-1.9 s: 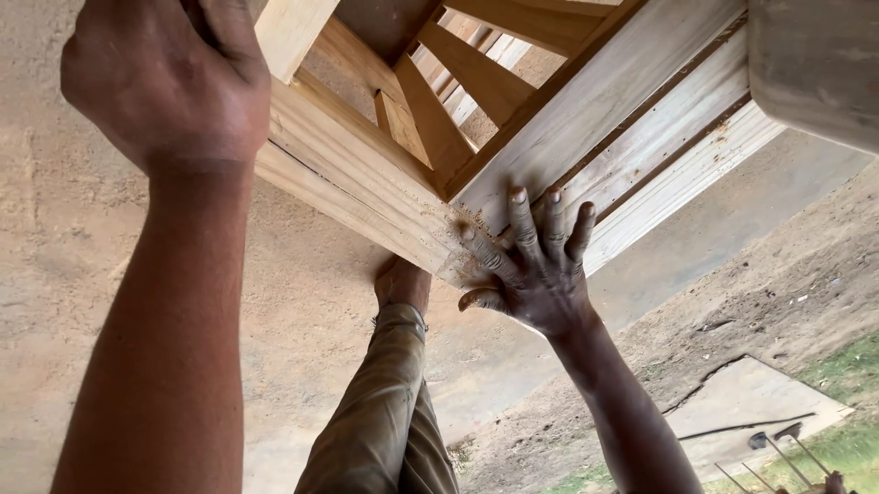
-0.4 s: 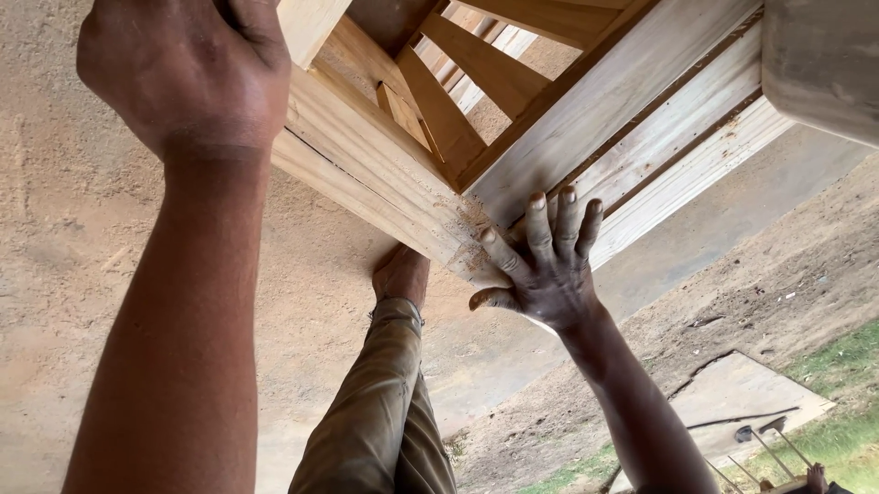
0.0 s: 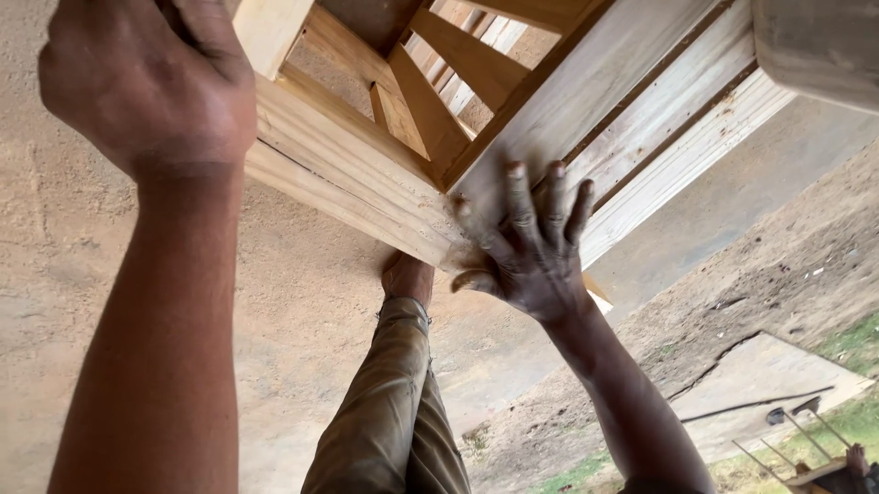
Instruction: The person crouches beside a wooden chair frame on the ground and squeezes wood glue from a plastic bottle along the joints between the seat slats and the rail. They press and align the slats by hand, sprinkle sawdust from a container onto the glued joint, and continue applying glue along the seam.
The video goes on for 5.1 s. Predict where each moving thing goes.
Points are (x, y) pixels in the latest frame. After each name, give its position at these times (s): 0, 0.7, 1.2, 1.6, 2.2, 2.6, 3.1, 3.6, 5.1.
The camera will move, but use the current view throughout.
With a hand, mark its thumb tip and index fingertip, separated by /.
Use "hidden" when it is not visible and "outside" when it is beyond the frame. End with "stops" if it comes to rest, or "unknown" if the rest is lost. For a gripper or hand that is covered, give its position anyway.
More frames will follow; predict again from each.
left hand: (173, 4)/(157, 5) outside outside outside outside outside outside outside outside
right hand: (455, 285)/(461, 204) (411, 278)/(419, 172) (413, 280)/(437, 191) (710, 312)/(777, 280) outside outside (558, 276)/(549, 259) (444, 186)/(458, 181) (414, 286)/(455, 200)

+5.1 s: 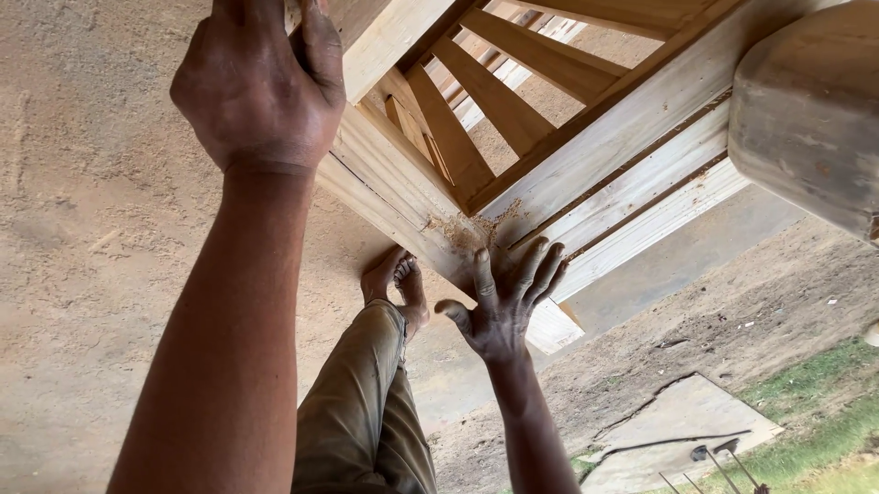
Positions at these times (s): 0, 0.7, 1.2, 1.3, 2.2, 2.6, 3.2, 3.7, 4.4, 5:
pinch of sawdust: (467, 228) (460, 226) (455, 230) (458, 234) (467, 238) (450, 236) (460, 240) (466, 248) (459, 243) (459, 244)
left hand: (299, 12)/outside (300, 15)/outside (315, 19)/(282, 24) (323, 17)/(287, 28) (315, 27)/(285, 45) (308, 39)/(286, 56) (310, 52)/(284, 35) (309, 55)/(284, 53) (309, 75)/(274, 46) (308, 69)/(280, 43)
right hand: (442, 306)/(489, 242) (431, 303)/(479, 233) (449, 287)/(494, 207) (450, 290)/(497, 211) (460, 304)/(497, 240) (430, 297)/(465, 221) (452, 310)/(489, 240) (462, 326)/(499, 260) (443, 310)/(507, 254) (440, 307)/(496, 255)

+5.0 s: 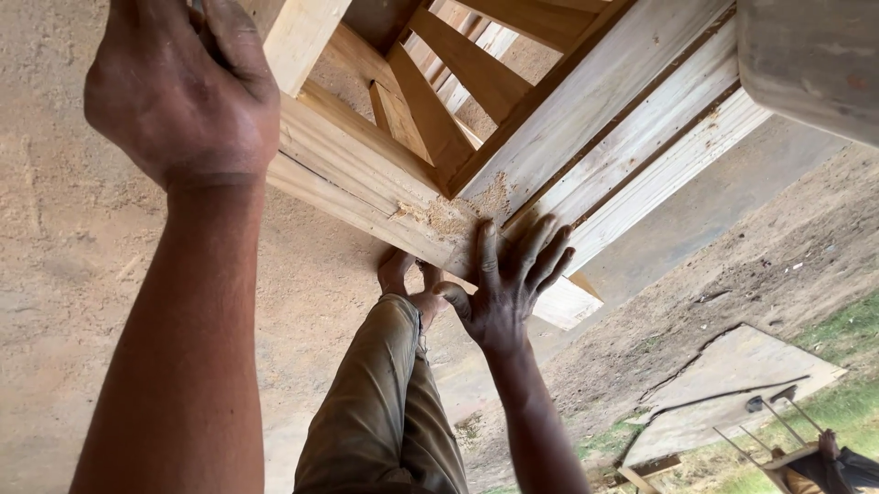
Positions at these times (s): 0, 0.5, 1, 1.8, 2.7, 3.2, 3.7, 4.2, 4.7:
pinch of sawdust: (450, 215) (450, 222) (442, 223) (440, 226) (455, 234) hidden hidden hidden hidden
left hand: (211, 16)/outside (222, 43)/(197, 5) (223, 45)/(208, 12) (243, 56)/(224, 10) (250, 74)/(237, 34) (244, 70)/(241, 55) (252, 69)/(248, 58) (199, 31)/(193, 46) (179, 16)/(174, 28)
right hand: (439, 290)/(495, 222) (454, 277)/(518, 198) (437, 289)/(461, 212) (442, 291)/(464, 218) (471, 298)/(504, 238) (365, 277)/(450, 239) (437, 283)/(517, 261) (426, 266)/(503, 274) (362, 253)/(428, 226)

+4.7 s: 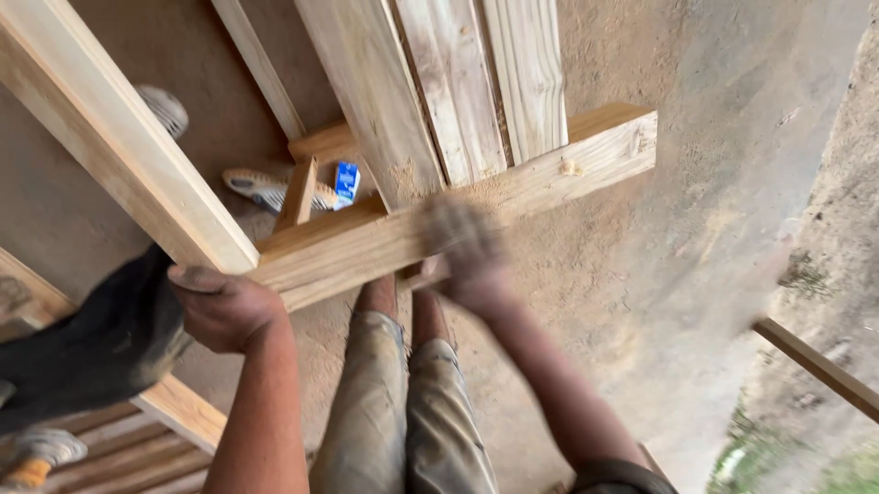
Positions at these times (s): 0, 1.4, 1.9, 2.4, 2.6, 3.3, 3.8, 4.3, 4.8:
left hand: (171, 268)/(199, 263) (188, 266)/(204, 260) (190, 265)/(212, 261) (199, 261)/(223, 256) (205, 255)/(224, 250) (203, 260)/(226, 251) (203, 265)/(225, 263) (200, 268)/(225, 270) (211, 271)/(235, 269)
right hand: (412, 272)/(428, 210) (400, 255)/(463, 206) (363, 271)/(397, 209) (409, 249)/(460, 199) (374, 302)/(393, 248) outside (555, 156)/(561, 156) (553, 161)/(560, 155) (514, 205)/(574, 152)

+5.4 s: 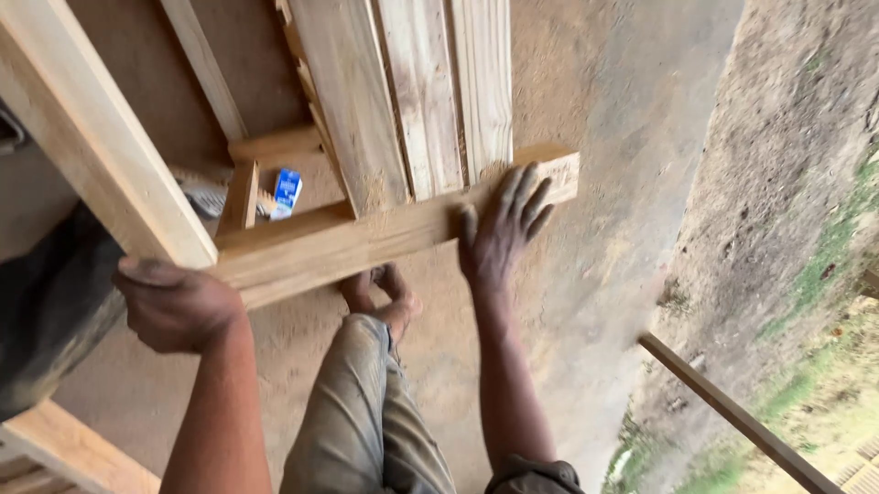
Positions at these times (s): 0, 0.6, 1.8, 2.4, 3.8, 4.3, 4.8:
left hand: (124, 268)/(150, 269) (120, 267)/(151, 264) (107, 267)/(136, 261) (98, 266)/(130, 265) (82, 266)/(119, 269) (71, 268)/(93, 269) (68, 269)/(71, 271)
right hand: (463, 213)/(520, 171) (467, 228)/(504, 169) (432, 288)/(461, 226) (323, 345)/(335, 268) (411, 203)/(480, 179) (262, 308)/(298, 243) (378, 224)/(406, 183)

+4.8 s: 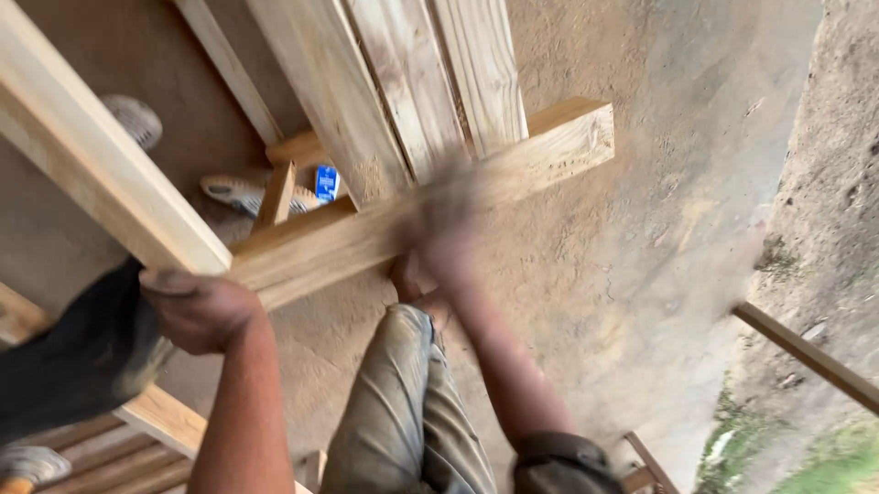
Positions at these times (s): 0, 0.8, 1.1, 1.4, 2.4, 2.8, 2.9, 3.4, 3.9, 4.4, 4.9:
left hand: (147, 276)/(154, 277) (153, 269)/(173, 266) (157, 267)/(179, 264) (159, 266)/(183, 263) (154, 269)/(186, 271) (139, 276)/(159, 275) (140, 277)/(159, 275) (142, 279)/(172, 276) (139, 278)/(176, 279) (157, 267)/(188, 273) (159, 263)/(182, 263)
right hand: (407, 208)/(427, 163) (332, 325)/(313, 281) (375, 283)/(395, 243) (330, 287)/(342, 217) (662, 146)/(711, 153) (411, 224)/(452, 166) (430, 209)/(467, 140) (503, 190)/(568, 127) (485, 181)/(547, 129) (582, 96)/(594, 77) outside

